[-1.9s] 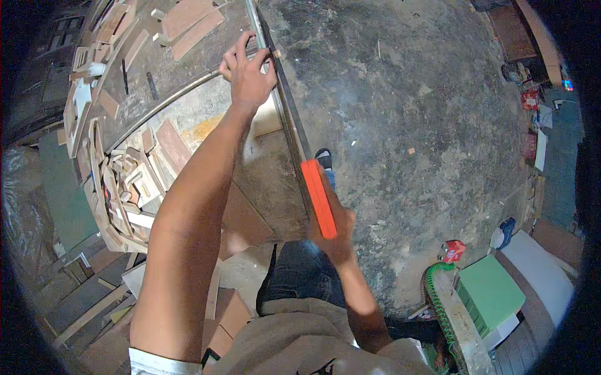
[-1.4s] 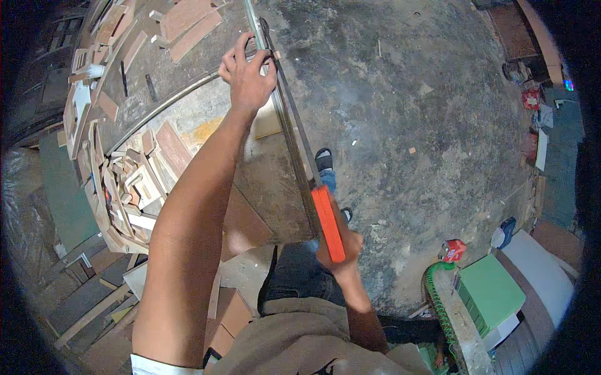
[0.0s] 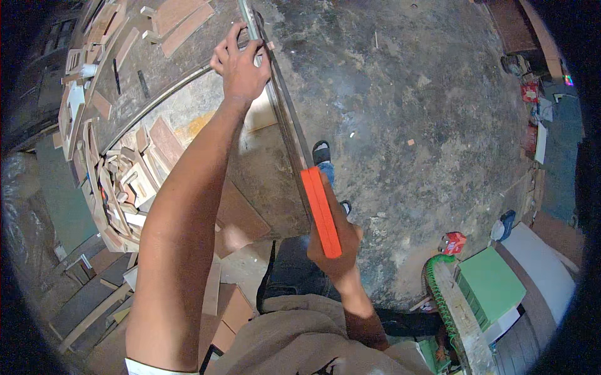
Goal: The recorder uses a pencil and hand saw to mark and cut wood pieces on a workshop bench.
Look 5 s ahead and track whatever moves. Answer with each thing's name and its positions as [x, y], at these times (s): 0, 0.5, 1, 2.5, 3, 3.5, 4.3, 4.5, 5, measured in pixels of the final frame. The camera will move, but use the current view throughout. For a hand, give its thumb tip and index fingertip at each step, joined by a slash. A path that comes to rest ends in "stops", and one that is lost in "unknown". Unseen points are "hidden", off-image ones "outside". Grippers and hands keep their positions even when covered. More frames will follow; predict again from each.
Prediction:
hand saw with orange handle: [306, 161] [304, 147] [300, 134] [304, 155] [307, 160] [307, 165] [283, 90] [301, 167] [294, 141]
right hand: [313, 218]/[318, 182] [311, 209]/[319, 168] [310, 194]/[316, 153] [307, 208]/[318, 164] [312, 217]/[323, 179] [310, 216]/[322, 176] [292, 148]/[299, 115] [306, 218]/[316, 184] [300, 192]/[311, 157]

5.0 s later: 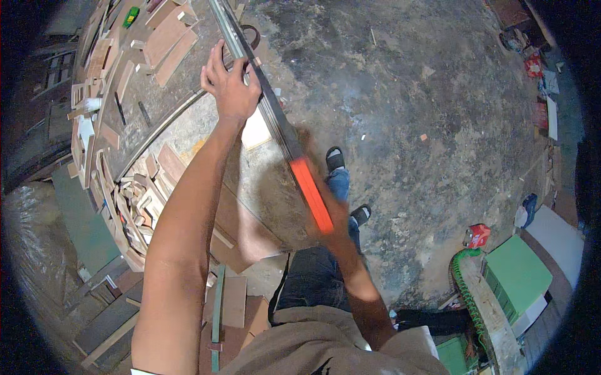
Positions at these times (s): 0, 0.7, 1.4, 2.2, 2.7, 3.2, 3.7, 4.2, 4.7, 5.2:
hand saw with orange handle: [295, 154] [311, 191] [293, 155] [278, 109] [272, 99] [279, 116] [306, 182] [314, 198] [295, 164] [271, 100]
right hand: [307, 204]/[312, 168] [319, 241]/[324, 208] [311, 211]/[312, 172] [296, 160]/[295, 123] [289, 162]/[295, 115] [296, 172]/[298, 139] [317, 233]/[322, 200] [323, 246]/[331, 215] [307, 219]/[311, 182] [286, 153]/[289, 112]

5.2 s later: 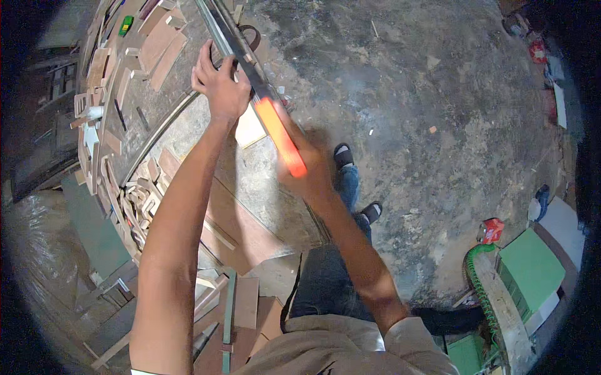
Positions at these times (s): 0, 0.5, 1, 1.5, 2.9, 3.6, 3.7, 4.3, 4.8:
hand saw with orange handle: [262, 97] [259, 86] [269, 106] [286, 155] [272, 121] [304, 176] [308, 189] [244, 37] [324, 62]
small brown wood strip: [238, 62] [240, 61] [239, 62] [232, 66] [236, 64] [235, 64] [235, 64] [239, 67] [244, 80]
right hand: [281, 151]/[281, 107] [282, 140]/[276, 101] [291, 166]/[287, 125] [303, 214]/[304, 174] [290, 177]/[293, 134] [319, 230]/[321, 192] [320, 238]/[323, 202] [313, 96]/[320, 66] [401, 156]/[399, 141]

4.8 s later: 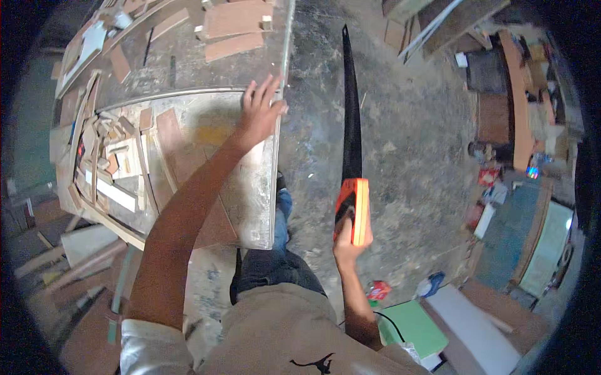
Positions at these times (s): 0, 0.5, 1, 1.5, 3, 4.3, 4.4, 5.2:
hand saw with orange handle: [353, 159] [334, 98] [247, 64] [192, 117] [174, 120] stops
small brown wood strip: [273, 106] [224, 102] [178, 88] [150, 31] [197, 108] [188, 87] stops
left hand: [280, 109]/[279, 103] [232, 102]/[228, 91] [188, 85]/[171, 79] [160, 26]/[143, 27] [190, 109]/[195, 105] [187, 87]/[184, 85] [189, 87]/[187, 84] [184, 85]/[184, 89]
right hand: [352, 213]/[354, 205] [364, 177]/[371, 150] [338, 93]/[313, 72] [279, 106]/[247, 114] [189, 76]/[181, 77] [196, 75]/[186, 74] [194, 76]/[185, 74] [190, 82]/[178, 79]

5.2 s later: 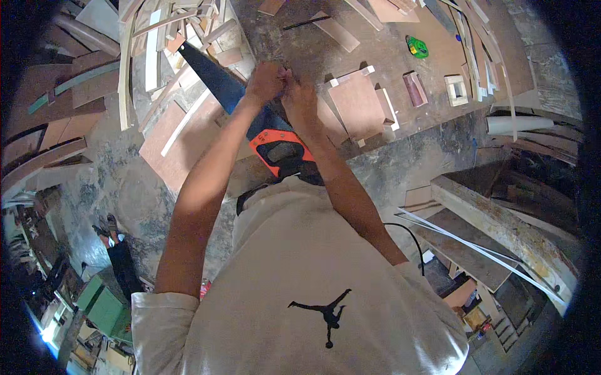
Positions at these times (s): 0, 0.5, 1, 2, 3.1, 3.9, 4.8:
small brown wood strip: [284, 77] [279, 73] [272, 74] [285, 63] [271, 56] [269, 58] [263, 90]
left hand: [285, 75]/[281, 74] [288, 78]/[281, 75] [277, 79]/[277, 72] [295, 65]/[288, 61] [275, 56]/[270, 55] [277, 55]/[273, 52] [265, 84]/[268, 70]
right hand: [288, 86]/[287, 72] [297, 96]/[300, 76] [300, 91]/[302, 69] [308, 116]/[309, 105] [308, 115]/[310, 105] [306, 116]/[309, 106] [303, 88]/[312, 73]

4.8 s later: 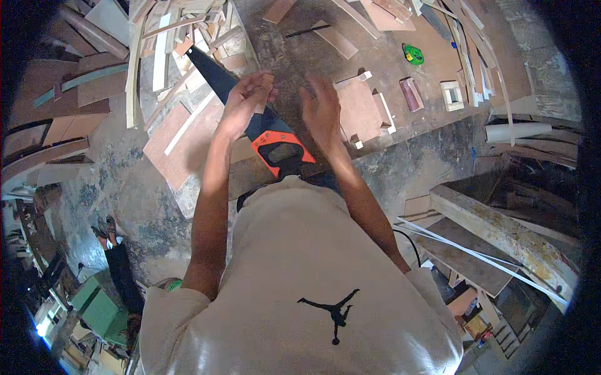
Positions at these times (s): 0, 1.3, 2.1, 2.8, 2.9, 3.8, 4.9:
hand saw with orange handle: [246, 112] [327, 272] [264, 238] [256, 235] [255, 235] [248, 235] [228, 219]
small brown wood strip: [265, 92] [289, 168] [303, 170] [303, 167] [303, 167] [305, 167] [309, 167]
cream wooden board: hidden [246, 146] [246, 146] [257, 146] [269, 160] [260, 177] [260, 177]
left hand: [267, 86]/[270, 73] [285, 174]/[297, 175] [290, 172]/[305, 178] [269, 150]/[276, 131] [279, 166]/[287, 146] [300, 176]/[310, 172] [307, 176]/[313, 169]
right hand: [303, 90]/[312, 76] [305, 276]/[322, 275] [246, 248]/[256, 246] [235, 237]/[250, 240] unknown

